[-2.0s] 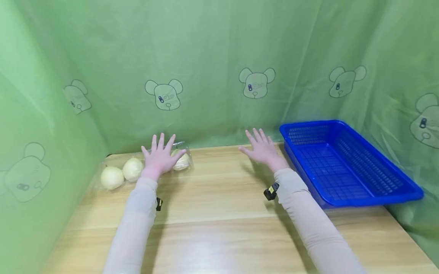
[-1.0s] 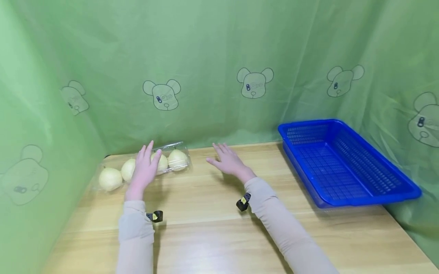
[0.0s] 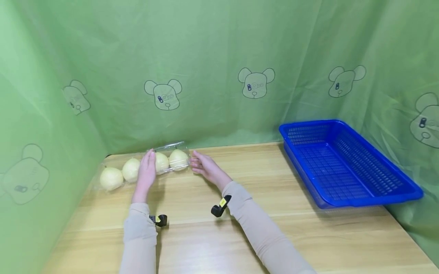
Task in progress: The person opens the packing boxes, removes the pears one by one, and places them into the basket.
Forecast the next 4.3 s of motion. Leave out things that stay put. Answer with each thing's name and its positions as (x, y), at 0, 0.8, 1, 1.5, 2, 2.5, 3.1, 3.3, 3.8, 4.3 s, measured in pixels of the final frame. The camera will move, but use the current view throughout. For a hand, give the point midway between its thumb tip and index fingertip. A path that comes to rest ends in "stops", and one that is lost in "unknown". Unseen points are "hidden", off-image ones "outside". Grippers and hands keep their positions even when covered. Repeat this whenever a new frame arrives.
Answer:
clear plastic clamshell box: (171, 159) (176, 159) (178, 159) (186, 161) (195, 162) (207, 164) (218, 166) stops
pale yellow pear: (178, 160) (184, 161) (187, 162) (195, 162) (205, 164) (217, 165) (228, 168) stops
left hand: (164, 150) (168, 151) (169, 151) (170, 153) (181, 154) (194, 156) (205, 158) (210, 159) (213, 154) (240, 171)
right hand: (204, 153) (214, 154) (217, 155) (228, 158) (238, 161) (250, 162) (260, 164) (261, 165) (262, 163) (262, 154)

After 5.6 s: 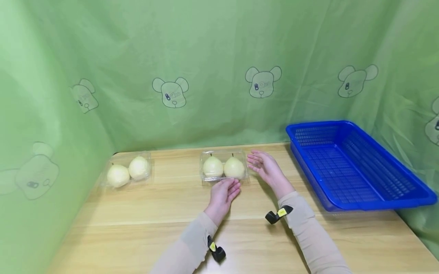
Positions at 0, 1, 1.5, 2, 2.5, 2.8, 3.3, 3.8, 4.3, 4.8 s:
right hand: (264, 152) (261, 158) (255, 164) (253, 167) (255, 169) (256, 169) (256, 168) (256, 168) (255, 166) (256, 164)

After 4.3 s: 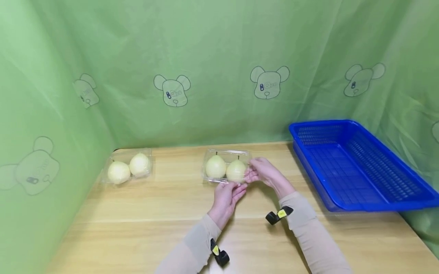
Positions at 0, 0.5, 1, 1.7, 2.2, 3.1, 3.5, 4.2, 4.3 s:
left hand: (248, 181) (248, 180) (236, 178) stops
right hand: (257, 165) (258, 163) (259, 162) (257, 163) (253, 167) (248, 167) (246, 165) (249, 151) (250, 149)

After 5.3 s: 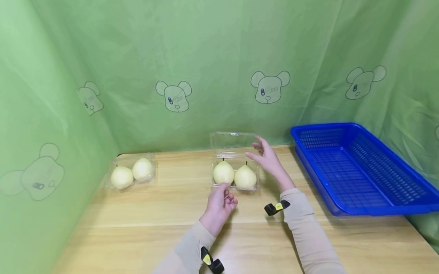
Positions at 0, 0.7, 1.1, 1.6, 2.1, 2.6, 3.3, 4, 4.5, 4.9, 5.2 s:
left hand: (239, 185) (226, 167) (220, 168) (221, 171) (223, 171) (223, 173) (223, 173) (221, 166) (224, 168) stops
right hand: (262, 144) (263, 146) (264, 147) (264, 149) (266, 151) (265, 153) (264, 155) (266, 153) (264, 150) (254, 168) (252, 175)

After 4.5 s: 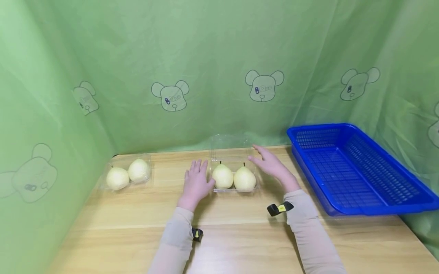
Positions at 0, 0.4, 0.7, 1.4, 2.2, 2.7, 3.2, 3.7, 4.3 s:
pale yellow pear: (244, 179) (244, 179) (243, 179) (242, 178) (242, 176) (242, 174) (250, 166) (260, 160) (269, 156)
right hand: (261, 150) (250, 168) (249, 175) (244, 178) (244, 177) (245, 174) (253, 165) (263, 158) (272, 154)

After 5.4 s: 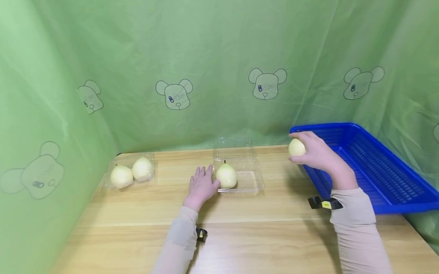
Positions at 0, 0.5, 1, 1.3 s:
pale yellow pear: (298, 149) (308, 146) (319, 142) (325, 140)
right hand: (299, 147) (308, 144) (318, 139) (324, 137)

